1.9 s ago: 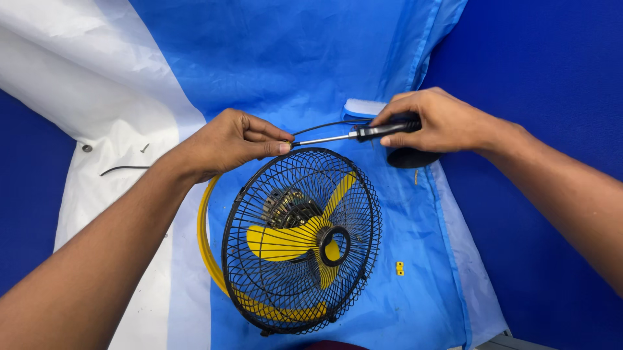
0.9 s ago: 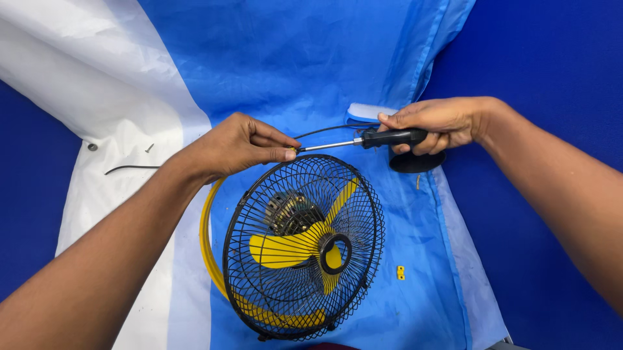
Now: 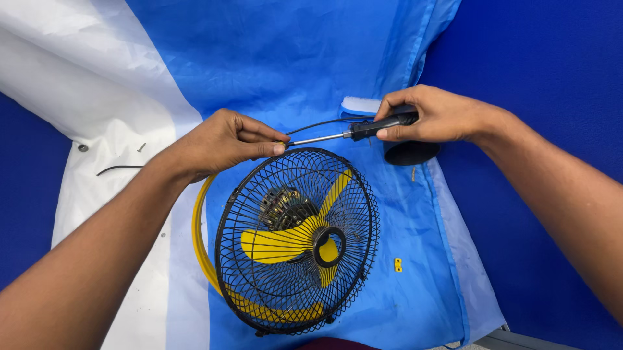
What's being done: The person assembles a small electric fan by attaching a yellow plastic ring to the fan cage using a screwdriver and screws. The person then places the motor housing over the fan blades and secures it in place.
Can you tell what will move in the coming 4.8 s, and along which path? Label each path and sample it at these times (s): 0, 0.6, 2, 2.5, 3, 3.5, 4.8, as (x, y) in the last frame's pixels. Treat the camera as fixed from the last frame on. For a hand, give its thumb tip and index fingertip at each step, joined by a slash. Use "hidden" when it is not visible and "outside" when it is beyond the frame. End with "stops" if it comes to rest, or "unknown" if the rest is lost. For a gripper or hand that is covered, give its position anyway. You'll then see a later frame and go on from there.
black cage fan with yellow blades: (297, 241) (297, 241) (297, 241) (297, 241) (297, 241) (291, 259) (291, 259)
yellow plastic ring: (197, 228) (198, 234) (195, 228) (197, 233) (194, 243) (195, 253) (190, 248)
black-handled screwdriver: (358, 131) (360, 133) (357, 139) (354, 150) (356, 203) (340, 222) (340, 222)
left hand: (283, 154)/(288, 142) (286, 154)/(294, 142) (278, 133)/(288, 142) (263, 144)/(270, 148) (193, 192)/(199, 204) (222, 254)/(228, 238) (200, 247)/(233, 252)
right hand: (387, 139)/(385, 130) (390, 141)/(385, 135) (384, 148)/(384, 143) (375, 139)/(372, 166) (377, 217)/(374, 199) (344, 217)/(352, 184) (354, 219)/(341, 199)

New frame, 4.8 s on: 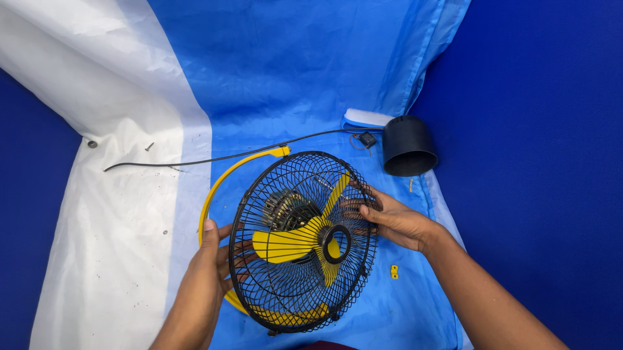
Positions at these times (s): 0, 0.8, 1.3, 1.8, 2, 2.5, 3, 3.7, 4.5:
black cage fan with yellow blades: (303, 241) (307, 235) (307, 235) (307, 227) (304, 222) (309, 220) (294, 222) (313, 197) (328, 201)
yellow plastic ring: (202, 224) (210, 223) (210, 223) (212, 216) (209, 209) (215, 210) (210, 213) (235, 197) (262, 234)
black-handled screwdriver: (352, 202) (368, 197) (371, 191) stops
left hand: (214, 223)/(242, 231) (226, 239)/(222, 233) (234, 272)/(233, 267) (277, 318)/(269, 299) (287, 324)/(274, 298) (284, 303)/(274, 285) (308, 282)/(286, 261) (320, 229)/(284, 219) (280, 266)/(262, 258)
right hand: (362, 207)/(348, 187) (381, 214)/(387, 195) (385, 223)/(393, 212) (373, 262)/(371, 251) (369, 247)/(365, 231) (371, 255)/(371, 238) (362, 238)/(362, 227) (360, 217)/(359, 208) (364, 248)/(364, 244)

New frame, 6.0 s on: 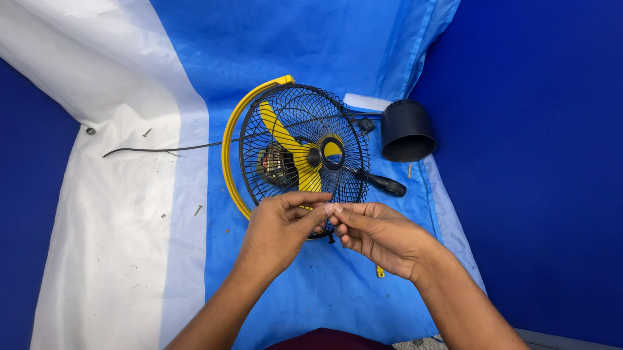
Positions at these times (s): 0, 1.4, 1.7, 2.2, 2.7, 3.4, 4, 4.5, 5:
black-handled screwdriver: (367, 176) (379, 143) (354, 155) (358, 149) (378, 107) (371, 89) (373, 83) (367, 63) (368, 74)
small metal screw: (329, 206) (251, 88) (269, 89) (263, 79) (307, 44) (303, 74) stops
left hand: (328, 213)/(331, 201) (258, 88)/(265, 92) (256, 82)/(271, 88) (259, 83)/(274, 89) (257, 30)/(266, 37) (285, 66)/(294, 80) (286, 75)/(297, 79) (292, 80)/(298, 80) (287, 77)/(295, 76)
right hand: (339, 209)/(330, 215) (388, 159)/(375, 160) (360, 173)/(354, 171) (365, 160)/(358, 169) (390, 115)/(381, 129) (378, 97)/(380, 84) (384, 94)/(381, 80) (386, 79)/(379, 48) (384, 88)/(385, 75)

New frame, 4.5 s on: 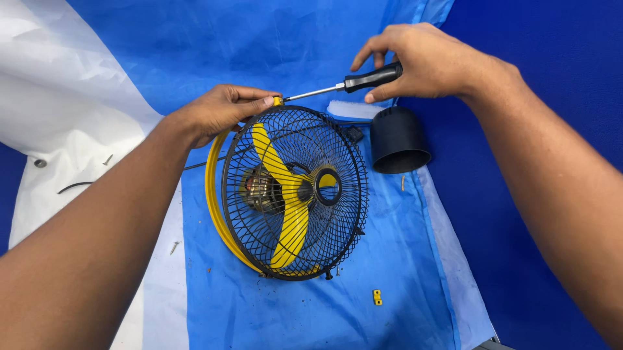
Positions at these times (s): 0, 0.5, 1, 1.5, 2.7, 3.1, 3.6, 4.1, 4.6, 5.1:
black cage fan with yellow blades: (295, 192) (297, 191) (300, 192) (302, 196) (301, 197) (302, 199) (300, 203) (299, 202) (297, 205) (293, 208)
yellow plastic ring: (210, 190) (204, 188) (203, 191) (203, 196) (201, 196) (204, 200) (204, 203) (203, 201) (198, 209) (198, 212)
black-handled screwdriver: (351, 84) (353, 94) (353, 96) (356, 96) (354, 99) (351, 89) (343, 85) (340, 87) (338, 106) (370, 182)
left hand: (273, 105)/(281, 102) (268, 103)/(277, 99) (267, 106)/(274, 102) (270, 112)/(277, 104) (267, 114)/(274, 105) (266, 112)/(274, 104) (265, 115)/(272, 108) (261, 114)/(268, 107) (251, 117)/(257, 108) (203, 178)/(207, 183)
right hand: (372, 99)/(362, 66) (371, 108)/(371, 93) (377, 103)/(378, 90) (384, 108)/(387, 86) (378, 88)/(380, 98) (378, 78)/(375, 83) (370, 85)/(354, 67) (369, 94)/(352, 74) (353, 92)/(359, 116) (379, 201)/(379, 175)

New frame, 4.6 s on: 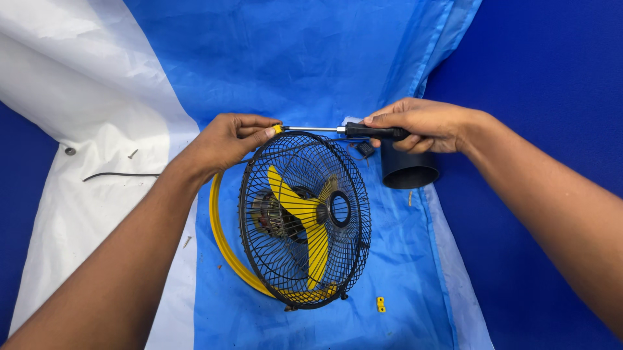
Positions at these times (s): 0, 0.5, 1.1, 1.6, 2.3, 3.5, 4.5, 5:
black cage fan with yellow blades: (305, 219) (300, 221) (311, 218) (311, 216) (330, 189) (293, 206) (275, 217) (275, 213)
yellow plastic ring: (214, 214) (211, 217) (216, 224) (214, 223) (218, 193) (356, 160) (337, 170) (329, 162)
black-handled screwdriver: (352, 130) (374, 204) (380, 206) (385, 208) stops
left hand: (272, 134)/(277, 126) (220, 186)/(222, 191) (243, 244)/(245, 228) (275, 251)/(256, 198) (292, 226)/(268, 174) (279, 221)/(248, 162) (280, 204)/(238, 165) (273, 191)/(230, 159)
right hand: (367, 120)/(370, 141) (382, 222)/(383, 198) (347, 187)/(361, 177) (344, 178)/(348, 177) (371, 165)/(352, 167) (301, 194)/(278, 194) (304, 212)/(274, 222) (313, 206)/(292, 208)

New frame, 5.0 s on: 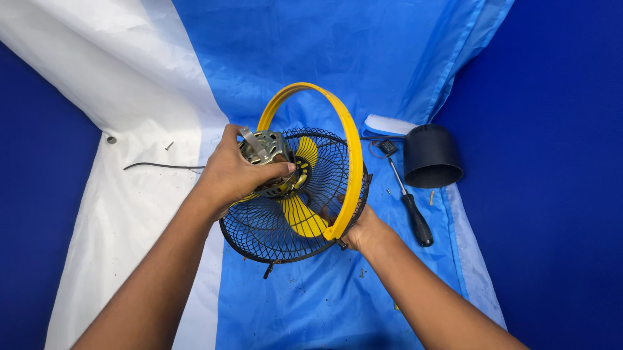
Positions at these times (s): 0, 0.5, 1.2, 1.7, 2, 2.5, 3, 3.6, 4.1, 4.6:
black cage fan with yellow blades: (294, 192) (300, 201) (305, 200) (302, 196) (301, 199) (305, 217) (303, 216) stops
yellow plastic ring: (353, 144) (371, 147) (374, 135) stops
black motor housing with cord: (432, 157) (432, 157) (431, 154) (443, 126) (477, 69) (304, 163) (296, 170) (295, 169) (292, 165) (282, 170)
left hand: (293, 170)/(252, 134) (317, 192)/(273, 149) (320, 208)/(279, 149) (312, 204)/(278, 156) (310, 208)/(277, 158) (286, 208)/(260, 151) (275, 150)/(272, 128) (284, 156)/(286, 138) (278, 154)/(279, 141) (251, 168)/(248, 162)
right hand: (333, 188)/(312, 188) (374, 223)/(349, 229) (416, 134)/(461, 126) (435, 118)/(498, 103) (535, 52)/(489, 40) (297, 198)/(315, 121) (284, 189)/(306, 124) (291, 200)/(284, 127) (287, 201)/(281, 131) (270, 203)/(288, 129)

